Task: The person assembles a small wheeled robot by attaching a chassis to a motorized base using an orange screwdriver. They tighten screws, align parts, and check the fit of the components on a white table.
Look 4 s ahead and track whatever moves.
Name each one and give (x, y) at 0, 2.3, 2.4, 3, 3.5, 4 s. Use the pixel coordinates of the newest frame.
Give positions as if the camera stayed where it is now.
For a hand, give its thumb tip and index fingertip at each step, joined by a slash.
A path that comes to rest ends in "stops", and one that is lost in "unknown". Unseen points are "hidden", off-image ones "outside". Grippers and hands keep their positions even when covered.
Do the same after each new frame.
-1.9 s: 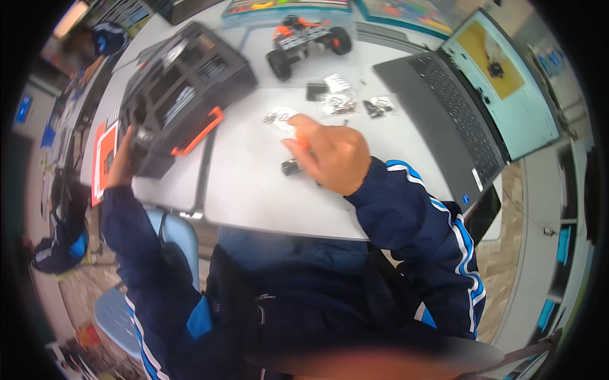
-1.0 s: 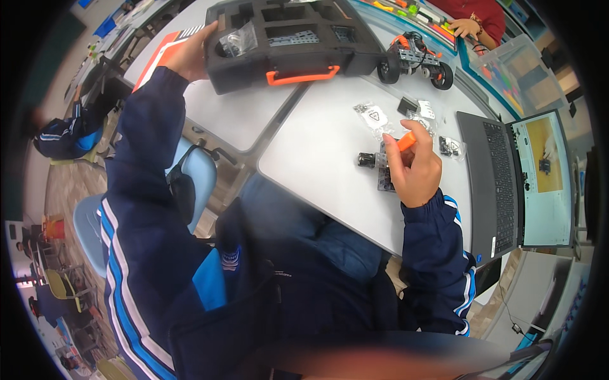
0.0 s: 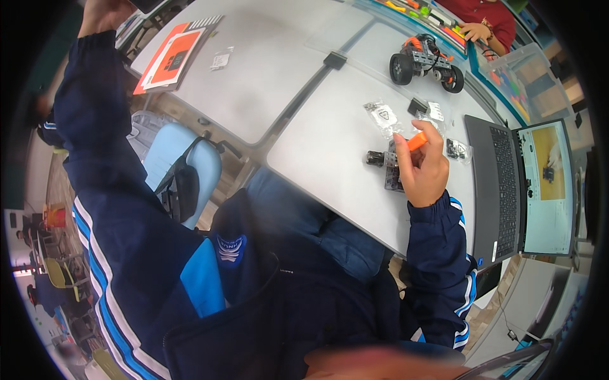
black tool case with orange handle: (147, 5) (261, 38) stops
dark chassis with perforated metal brackets: (392, 168) (406, 168) stops
right hand: (395, 140)/(415, 121) (436, 138)/(441, 122) (433, 147)/(439, 132) (551, 162)/(549, 130) (460, 219)/(456, 210) (429, 324)/(432, 312)

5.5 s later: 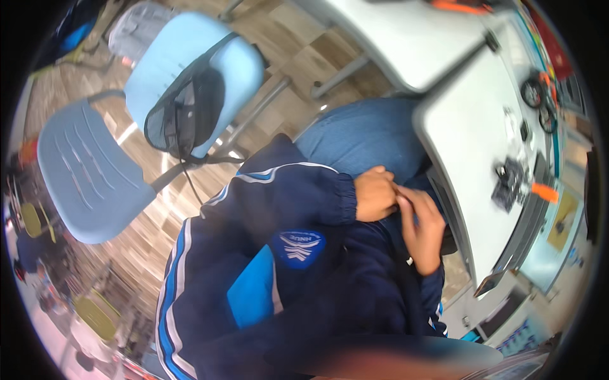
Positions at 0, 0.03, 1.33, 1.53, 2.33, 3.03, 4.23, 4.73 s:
dark chassis with perforated metal brackets: (509, 185) (509, 185) (509, 185) (509, 185) (506, 194) (511, 195) (512, 202) (518, 195)
left hand: (390, 209)/(387, 203) (393, 208)/(388, 203) (399, 227)/(403, 220) (404, 256)/(404, 247) (492, 184)/(494, 165) (488, 187)/(496, 167) (485, 190)/(493, 168) (487, 191)/(489, 164)
right hand: (406, 195)/(404, 186) (409, 199)/(407, 191) (465, 263)/(468, 246) (537, 248)/(538, 237) (554, 198)/(533, 186) (532, 194)/(532, 188) (539, 211)/(536, 192) (549, 190)/(545, 168)

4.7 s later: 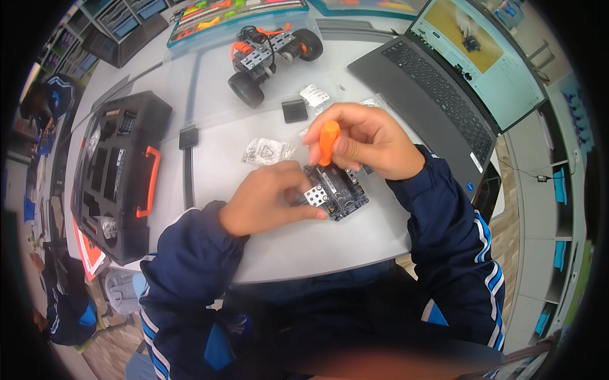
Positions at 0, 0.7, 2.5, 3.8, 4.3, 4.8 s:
orange screwdriver: (327, 142) (328, 142) (338, 172) (320, 183) (319, 173) (352, 140)
dark chassis with perforated metal brackets: (336, 190) (333, 189) (330, 193) (335, 210) (340, 199) (335, 185)
right hand: (331, 144)/(305, 137) (323, 146)/(320, 129) (347, 177)/(324, 176) (322, 202)/(324, 180) (324, 187)/(310, 169) (357, 145)/(347, 120)

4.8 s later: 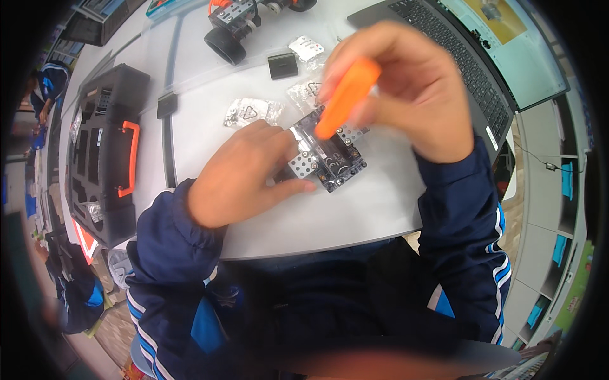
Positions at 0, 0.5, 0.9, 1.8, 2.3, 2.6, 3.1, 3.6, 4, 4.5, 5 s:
orange screwdriver: (346, 98) hidden hidden (362, 45) (352, 52) (365, 48) (373, 51) (369, 81) (365, 85) stops
dark chassis with perforated metal brackets: (328, 152) (328, 147) (329, 149) (323, 147) (321, 146) (323, 148) (310, 153) (278, 117) (285, 117) (290, 118) (291, 117)
left hand: (307, 187)/(289, 158) (303, 180)/(292, 156) (300, 180)/(295, 152) (290, 171)/(288, 145) (288, 174)/(285, 146) (287, 169)/(285, 151) (275, 168)/(273, 150) (252, 147)/(244, 136) (262, 147)/(254, 136) (270, 156)/(258, 145) (267, 155)/(260, 144)
right hand: (353, 105)/(339, 71) (427, 57)/(434, 59) (428, 67)/(433, 62) (355, 45)/(358, 41) (346, 56)/(348, 47) (354, 48)/(358, 41) (350, 51)/(348, 54) (328, 70)/(325, 105) (319, 82)/(331, 113) (318, 85)/(343, 110) (316, 84)/(338, 115)

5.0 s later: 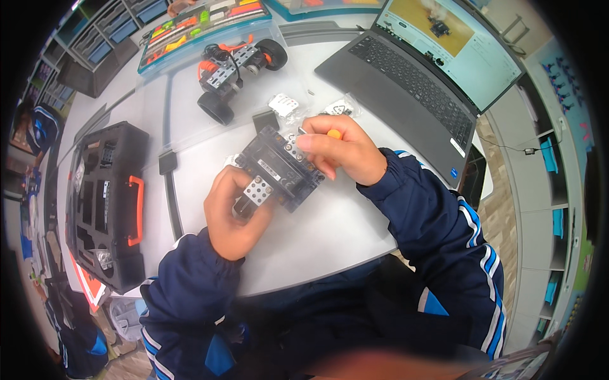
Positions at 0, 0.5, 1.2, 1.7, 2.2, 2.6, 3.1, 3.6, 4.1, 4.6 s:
dark chassis with perforated metal brackets: (279, 168) (277, 166) (280, 158) (277, 149) (275, 150) (277, 152) (277, 155) stops
left hand: (262, 201)/(255, 193) (263, 198)/(254, 189) (263, 197)/(256, 184) (259, 182)/(259, 171) (257, 179)/(254, 169) (260, 181)/(257, 173) (258, 178)/(258, 175) stops
right hand: (295, 139)/(316, 161) (296, 140)/(318, 158) (303, 139)/(318, 152) (303, 131)/(307, 138) (294, 140)/(297, 128) (294, 145)/(300, 133) (292, 146)/(300, 135) stops

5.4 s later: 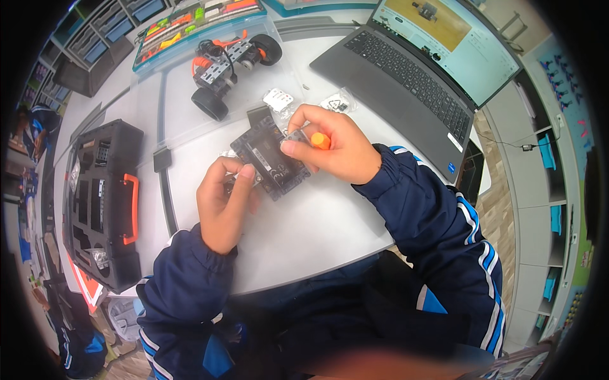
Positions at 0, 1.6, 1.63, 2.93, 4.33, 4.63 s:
orange screwdriver: (320, 141) (319, 143) (319, 143) (316, 144) (339, 109) (343, 107)
dark chassis with perforated metal brackets: (270, 159) (270, 160) (269, 160) (267, 161) (277, 132) (280, 129)
left hand: (250, 169)/(248, 178) (260, 177)/(249, 181) (261, 177)/(249, 181) (258, 176)/(246, 180) (211, 63)/(215, 72) (233, 72)/(220, 74)
right hand: (284, 148)/(293, 139) (284, 153)/(293, 138) (284, 153)/(293, 139) (284, 156)/(294, 141) (300, 112)/(305, 116) (302, 109)/(309, 114)

